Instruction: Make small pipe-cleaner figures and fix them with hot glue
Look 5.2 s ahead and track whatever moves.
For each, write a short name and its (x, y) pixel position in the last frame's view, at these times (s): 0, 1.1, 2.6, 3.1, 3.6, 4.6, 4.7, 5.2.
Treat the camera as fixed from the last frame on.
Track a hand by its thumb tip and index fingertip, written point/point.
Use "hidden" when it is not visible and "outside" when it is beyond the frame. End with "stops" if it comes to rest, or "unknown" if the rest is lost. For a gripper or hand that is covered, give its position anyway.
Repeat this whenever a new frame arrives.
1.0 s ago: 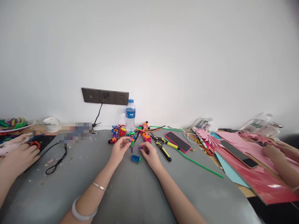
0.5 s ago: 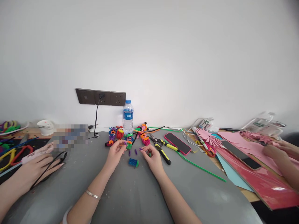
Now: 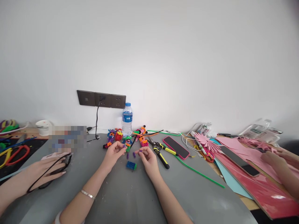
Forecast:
pink hot glue gun: (54, 158) (54, 158) (62, 146) (133, 129) (138, 142) (136, 145) stops
tiny purple pipe-cleaner piece: (125, 146) hidden (128, 146) (125, 142) (121, 139) (117, 139) stops
left hand: (126, 148)/(123, 150) (126, 147)/(128, 146) (129, 148)/(128, 148) (125, 142)/(123, 142) (122, 140)/(120, 140) (117, 140)/(117, 141) stops
right hand: (140, 151)/(140, 151) (95, 171)/(82, 168) (64, 158)/(68, 150) (132, 133)/(133, 141) (131, 149)/(129, 142) (137, 148)/(129, 148) (136, 148)/(129, 149) (133, 148)/(128, 153)

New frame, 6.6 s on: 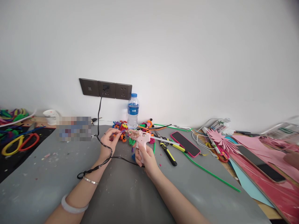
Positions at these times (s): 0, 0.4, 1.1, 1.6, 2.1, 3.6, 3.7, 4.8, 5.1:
pink hot glue gun: (142, 139) (142, 139) (120, 135) (59, 156) (67, 161) stops
tiny purple pipe-cleaner piece: (122, 131) (123, 131) hidden hidden hidden (132, 142) stops
small purple pipe-cleaner coil: hidden hidden hidden (145, 148) (145, 148) (137, 140) (137, 141) (134, 143) (134, 142)
right hand: (139, 142)/(135, 148) (139, 143)/(135, 147) (122, 143)/(121, 131) (61, 172)/(66, 143) (109, 159)/(107, 161) (137, 139)/(138, 142) (137, 140)/(137, 142) stops

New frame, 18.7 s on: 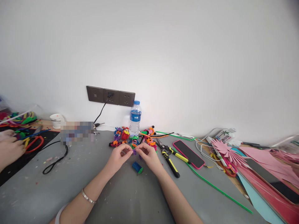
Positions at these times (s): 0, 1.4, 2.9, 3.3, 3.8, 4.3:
pink hot glue gun: hidden (50, 163) (58, 159) (59, 156) (112, 132) (136, 152)
small purple pipe-cleaner coil: (135, 151) (146, 156) stops
left hand: (133, 151)/(131, 153) (131, 146)/(129, 149) (129, 142)/(128, 145) (128, 142)/(127, 144) unknown
right hand: (136, 149)/(136, 151) (145, 142)/(143, 149) (33, 178)/(43, 174) (45, 175)/(51, 163) (97, 146)/(103, 141) (131, 159)/(129, 153)

